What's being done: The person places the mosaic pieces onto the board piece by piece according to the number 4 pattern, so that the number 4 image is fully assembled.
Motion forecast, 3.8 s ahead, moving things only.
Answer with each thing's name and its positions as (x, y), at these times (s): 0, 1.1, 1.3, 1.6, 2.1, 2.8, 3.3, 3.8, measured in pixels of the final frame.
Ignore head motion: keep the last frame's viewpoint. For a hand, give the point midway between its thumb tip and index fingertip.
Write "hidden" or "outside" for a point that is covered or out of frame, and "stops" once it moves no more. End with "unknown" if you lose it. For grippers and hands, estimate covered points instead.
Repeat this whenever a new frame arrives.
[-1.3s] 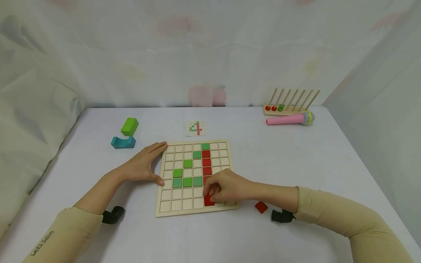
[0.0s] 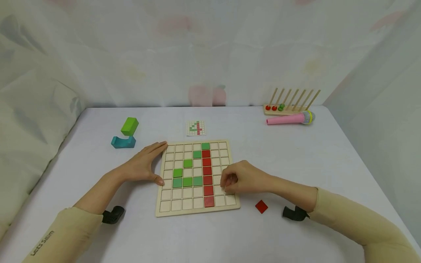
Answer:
red square mosaic tile: (261, 207) (261, 207) (261, 207) (262, 207) (258, 199) (230, 174) (220, 175) hidden
right hand: (220, 191) (256, 211) (256, 211) (256, 211) (252, 202) (224, 173) (214, 174) unknown

